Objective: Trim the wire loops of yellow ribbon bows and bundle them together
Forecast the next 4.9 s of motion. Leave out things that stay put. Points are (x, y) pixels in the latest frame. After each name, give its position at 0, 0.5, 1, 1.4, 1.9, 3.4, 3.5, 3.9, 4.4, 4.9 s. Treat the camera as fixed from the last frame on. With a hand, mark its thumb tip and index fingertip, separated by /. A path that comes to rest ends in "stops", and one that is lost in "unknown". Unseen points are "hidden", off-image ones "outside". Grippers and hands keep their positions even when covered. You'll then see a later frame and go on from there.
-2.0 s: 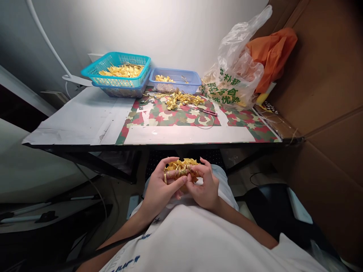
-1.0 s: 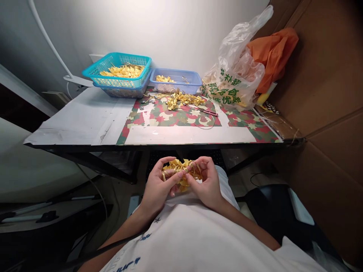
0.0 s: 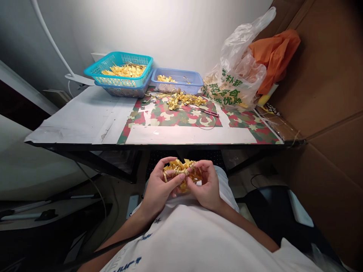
left hand: (187, 173)/(177, 161) (185, 172)/(177, 161) (185, 174)/(180, 160) (182, 174)/(179, 160) (183, 173)/(181, 160) (182, 173)/(184, 161) (182, 174)/(183, 161) (181, 173)/(184, 160) (181, 173)/(184, 160) (173, 174)/(185, 162)

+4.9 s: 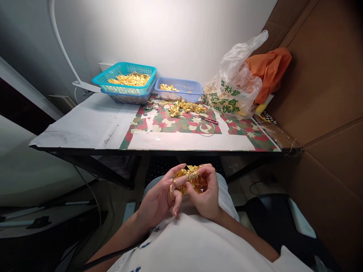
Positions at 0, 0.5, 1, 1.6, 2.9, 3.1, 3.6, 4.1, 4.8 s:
bunch of yellow ribbon bows: (189, 178) (189, 178) (187, 177) (178, 170) (171, 188) (169, 165) (146, 113) (138, 116) (157, 131)
single yellow ribbon bow: hidden hidden hidden hidden hidden hidden hidden (185, 112) (193, 139)
left hand: (174, 180)/(186, 168) (176, 180)/(185, 165) (180, 179)/(184, 165) (188, 179)/(180, 162) (163, 186)/(192, 182) (156, 162)/(183, 157) (148, 112)/(151, 105) (143, 111)/(139, 106) (157, 121)/(156, 116)
right hand: (189, 184)/(198, 176) (185, 185)/(197, 174) (186, 183)/(193, 173) (182, 204)/(173, 172) (209, 177)/(201, 160) (212, 159)/(206, 151) (185, 113)/(186, 111) (185, 103)/(187, 106) (187, 122)/(186, 128)

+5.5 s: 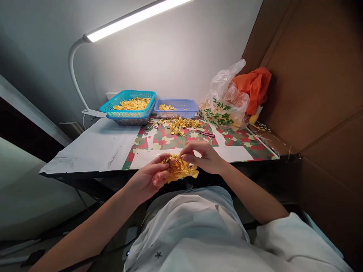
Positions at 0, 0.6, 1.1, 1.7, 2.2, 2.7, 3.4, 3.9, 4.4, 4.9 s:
bunch of yellow ribbon bows: (178, 168) (180, 184) (180, 195) (160, 183) (170, 191) (171, 196) (167, 191) (161, 184) (161, 178) (171, 192)
single yellow ribbon bow: (192, 171) (197, 181) (196, 185) (182, 190) hidden hidden hidden hidden hidden hidden
single yellow ribbon bow: hidden hidden hidden hidden hidden (188, 140) (181, 135) (173, 181) (175, 189) hidden
left hand: (169, 166)/(168, 156) (171, 185)/(167, 180) (170, 191)/(170, 185) (170, 188)/(161, 177) (173, 186)/(166, 178) (166, 188)/(166, 181) (162, 187)/(161, 178) (162, 182)/(160, 173) (165, 182)/(163, 167) (177, 192)/(174, 178)
right hand: (181, 157)/(181, 161) (191, 174)/(185, 176) (188, 177)/(183, 180) (167, 187)/(166, 187) (169, 156)/(166, 149) (185, 129)/(186, 133) (172, 126)/(174, 130) (167, 178)/(170, 179) (168, 185)/(170, 187) (191, 154)/(193, 153)

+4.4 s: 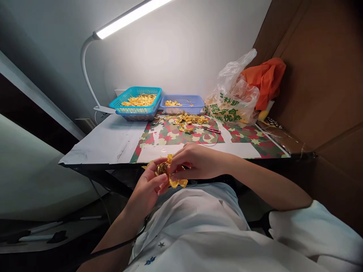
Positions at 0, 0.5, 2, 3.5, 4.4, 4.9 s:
bunch of yellow ribbon bows: (166, 171) (176, 185) (181, 172) (189, 165) (194, 160) (196, 158)
thin pale tying string: (210, 142) (204, 143) (192, 172) (203, 159) (201, 154) (206, 155)
left hand: (169, 175)/(168, 161) (181, 185)/(179, 172) (188, 169)/(187, 155) (199, 158)/(199, 138) (198, 157)/(201, 134) (196, 153)/(207, 132)
right hand: (172, 178)/(175, 180) (196, 150)/(198, 148) (192, 176)/(200, 182) (204, 169)/(216, 177) (200, 155)/(202, 159) (199, 155)/(199, 157)

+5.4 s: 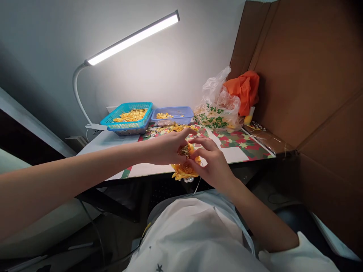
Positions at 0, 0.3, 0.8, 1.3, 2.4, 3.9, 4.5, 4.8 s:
bunch of yellow ribbon bows: (185, 165) (181, 165) (174, 157) stops
thin pale tying string: (198, 184) (197, 173) (210, 162) (200, 159) (193, 164) (191, 164) stops
left hand: (184, 157)/(197, 137) (181, 157)/(196, 136) (167, 152)/(186, 143) (166, 154)/(179, 151) (166, 152)/(177, 149) (167, 151)/(174, 152) (163, 150)/(164, 152) (167, 152)/(168, 156)
right hand: (188, 159)/(190, 163) (194, 160)/(196, 164) (196, 141)/(199, 145) (182, 144)/(186, 148) (182, 149)/(184, 149) (180, 153)/(177, 155) stops

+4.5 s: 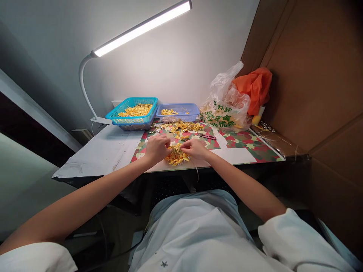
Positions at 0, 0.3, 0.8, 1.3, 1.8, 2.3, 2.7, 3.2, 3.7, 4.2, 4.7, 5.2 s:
bunch of yellow ribbon bows: (178, 156) (178, 156) (178, 156) (178, 155) (177, 155) (175, 154) (174, 151) (174, 151) (173, 151) (170, 144) (150, 135) (130, 141)
thin pale tying string: (194, 161) (194, 161) (194, 161) (194, 161) (192, 159) (191, 157) (192, 147) (186, 143) (182, 140) (176, 131) (148, 122) (131, 126)
left hand: (168, 147)/(168, 149) (172, 150)/(172, 153) (176, 151)/(171, 156) (174, 152)/(171, 156) (170, 146)/(167, 149) (161, 141)/(160, 146) (158, 138)/(156, 144) (153, 135)/(152, 139) (149, 121)/(150, 126) (163, 113)/(164, 107) (136, 110)/(138, 107) (129, 116)/(129, 117)
right hand: (182, 150)/(180, 154) (183, 150)/(180, 154) (183, 150)/(181, 154) (183, 151)/(181, 154) (185, 150)/(183, 153) (184, 146)/(183, 148) (186, 144)/(187, 146) (190, 142)/(197, 144) (186, 130)/(186, 136) (177, 119)/(181, 123) (145, 107)/(151, 112) (127, 114)/(130, 116)

